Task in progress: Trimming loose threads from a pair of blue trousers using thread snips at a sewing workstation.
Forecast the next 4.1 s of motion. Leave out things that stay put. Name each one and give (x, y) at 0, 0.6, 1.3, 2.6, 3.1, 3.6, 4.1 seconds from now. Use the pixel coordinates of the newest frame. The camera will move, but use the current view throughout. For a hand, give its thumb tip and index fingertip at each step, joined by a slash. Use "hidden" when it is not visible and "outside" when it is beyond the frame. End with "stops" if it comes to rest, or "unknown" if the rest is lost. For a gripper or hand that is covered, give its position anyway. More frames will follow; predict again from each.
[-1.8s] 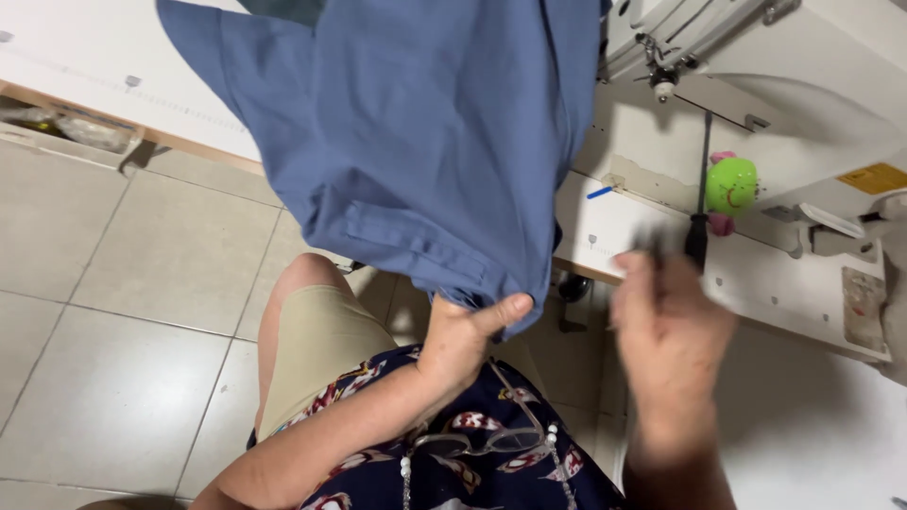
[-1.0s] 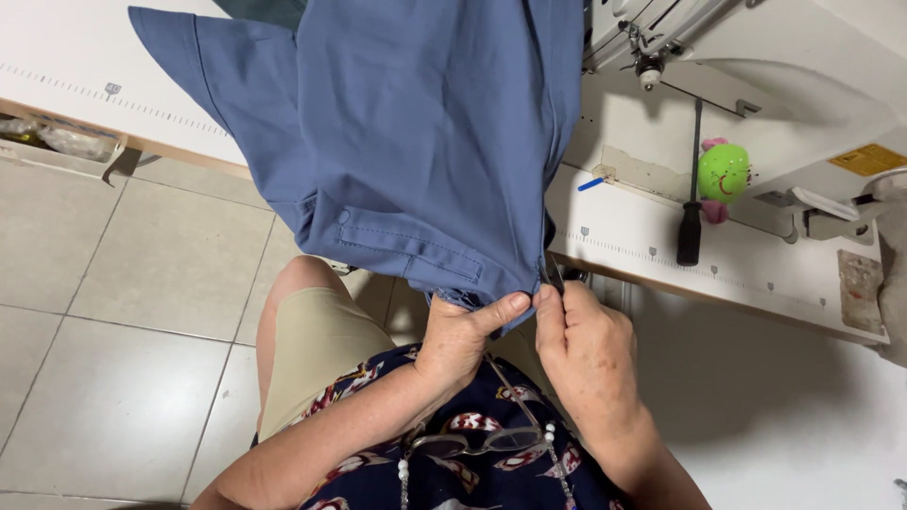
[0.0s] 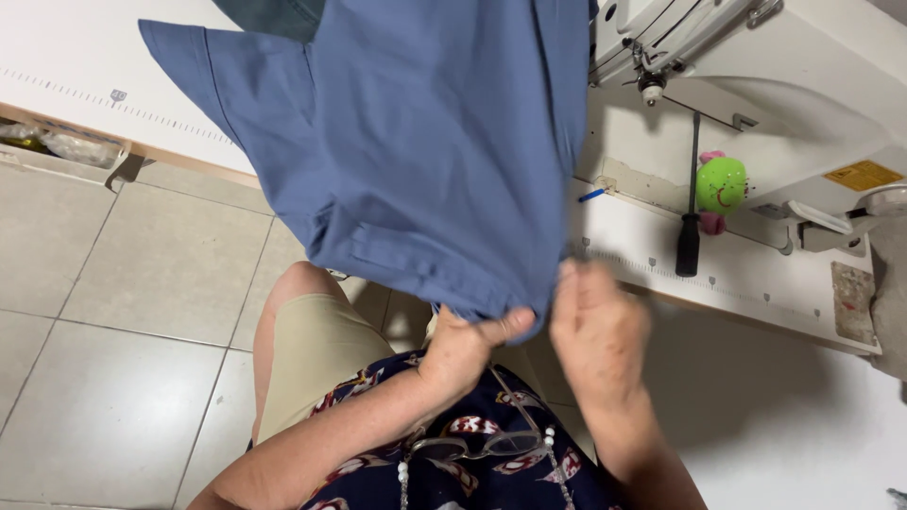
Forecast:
blue trousers: (414, 149) (412, 150) (419, 162) (416, 166) (411, 170) (413, 162) (411, 160)
black thread snips: (577, 255) (565, 304) (584, 313) (576, 336) (571, 326) (566, 317) (564, 312)
left hand: (538, 313)/(510, 279) (502, 296)/(502, 282) (536, 327)/(530, 328) (555, 335)/(550, 326) (548, 331)/(535, 330) (536, 322)/(531, 325) (545, 303)/(509, 318)
right hand: (572, 268)/(569, 294) (511, 334)/(544, 318) (557, 325)/(561, 346) (572, 355)/(569, 343) (566, 340)/(573, 329) (564, 334)/(561, 323) (559, 331)/(568, 317)

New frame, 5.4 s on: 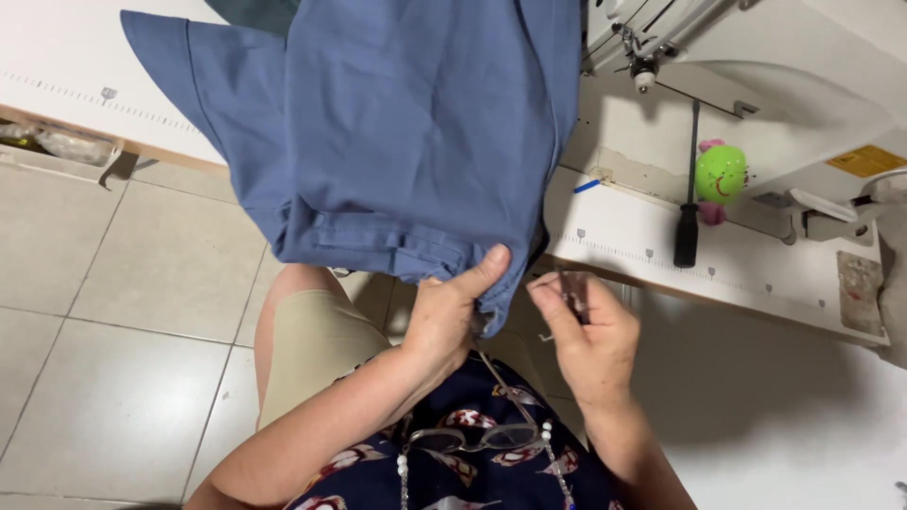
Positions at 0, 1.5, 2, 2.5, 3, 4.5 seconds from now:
black thread snips: (571, 300) (560, 329) (562, 321) (557, 308) (548, 293) (549, 306)
left hand: (515, 231)/(508, 248) (534, 313)/(510, 296) (539, 307)/(523, 313) (537, 303)/(520, 336) (531, 302)/(514, 341) (520, 289)/(510, 315)
right hand: (534, 283)/(535, 288) (558, 349)/(543, 330) (556, 339)/(540, 338) (550, 324)/(541, 318) (545, 313)/(553, 299) (547, 321)/(529, 310)

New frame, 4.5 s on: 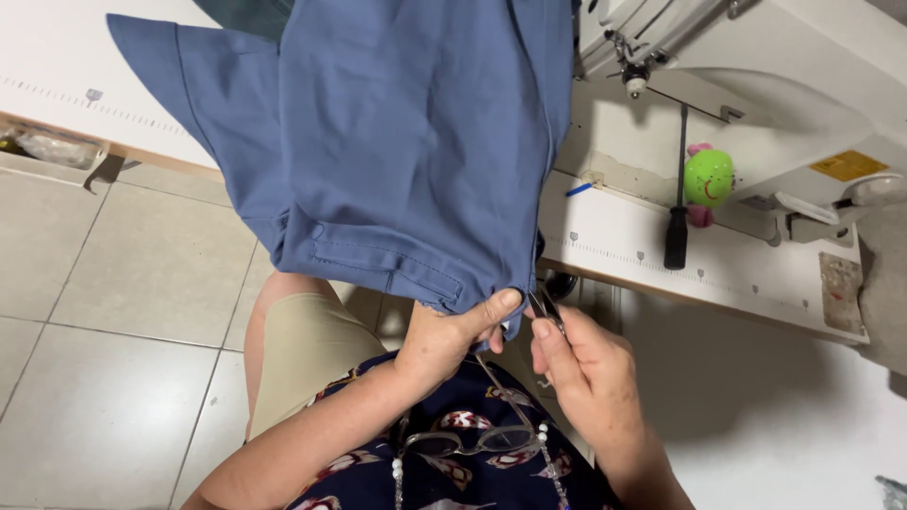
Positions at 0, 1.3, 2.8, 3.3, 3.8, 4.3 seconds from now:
black thread snips: (547, 312) (538, 304) (559, 313) (545, 307) (543, 298) (538, 286)
left hand: (518, 295)/(509, 321) (500, 286)/(475, 328) (523, 299)/(505, 274) (525, 295)/(511, 288) (455, 283)/(524, 297) (516, 306)/(499, 300)
right hand: (545, 327)/(527, 316) (532, 321)/(512, 315) (555, 332)/(534, 318) (540, 324)/(523, 319) (537, 315)/(532, 300) (533, 300)/(533, 315)

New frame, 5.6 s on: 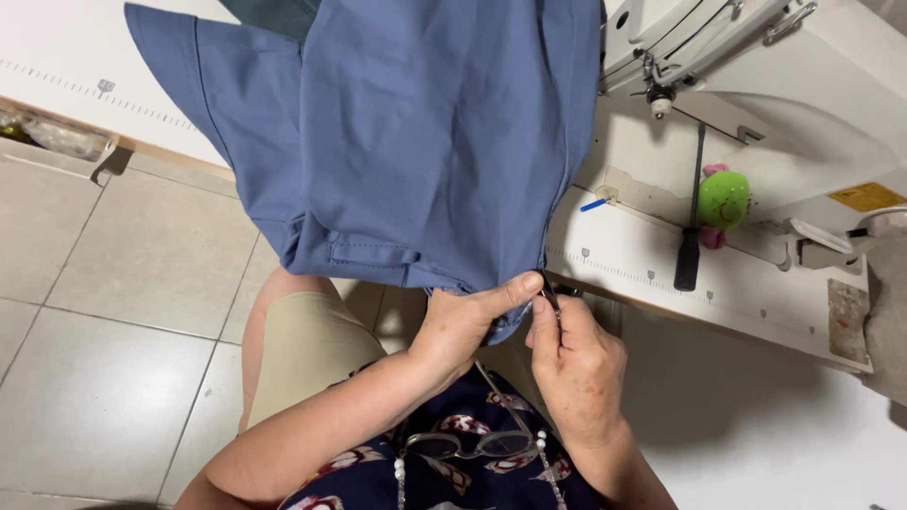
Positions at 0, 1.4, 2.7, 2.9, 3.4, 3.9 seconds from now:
black thread snips: (551, 300) (557, 290) (540, 319) (547, 311) (550, 316) (594, 303)
left hand: (536, 283)/(516, 264) (522, 316)/(518, 284) (494, 258)/(483, 229) (492, 248)/(480, 218) (494, 257)/(479, 239) (486, 344)/(501, 333)
right hand: (540, 303)/(544, 317) (546, 293)/(545, 302) (512, 321)/(511, 326) (522, 321)/(516, 327) (512, 323)/(514, 320) (554, 304)/(552, 297)

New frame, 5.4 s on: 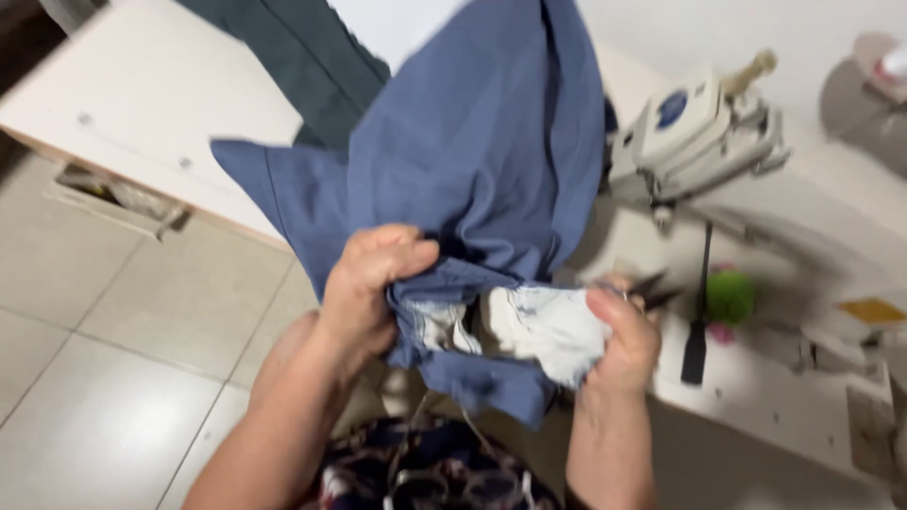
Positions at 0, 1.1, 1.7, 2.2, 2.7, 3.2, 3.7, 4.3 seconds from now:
blue trousers: (439, 213) (432, 298) (419, 239) (418, 161) (391, 178) (414, 203) (404, 207) (397, 207)
black thread snips: (641, 293) (620, 354) hidden hidden (422, 259) (516, 320) (473, 357) (490, 341)
left hand: (421, 258)/(393, 282) (444, 506)/(446, 503) (328, 344)/(331, 315) (226, 282)/(209, 274) (348, 328)/(349, 320) (390, 389)/(394, 375) (376, 395)/(374, 399) (340, 390)/(347, 409)
right hand: (584, 300)/(602, 307) (579, 335)/(588, 345) (575, 101)/(595, 113) (538, 54)/(566, 66) (419, 258)/(403, 239) (496, 296)/(484, 317) (440, 337)/(436, 320) (461, 324)/(461, 328)

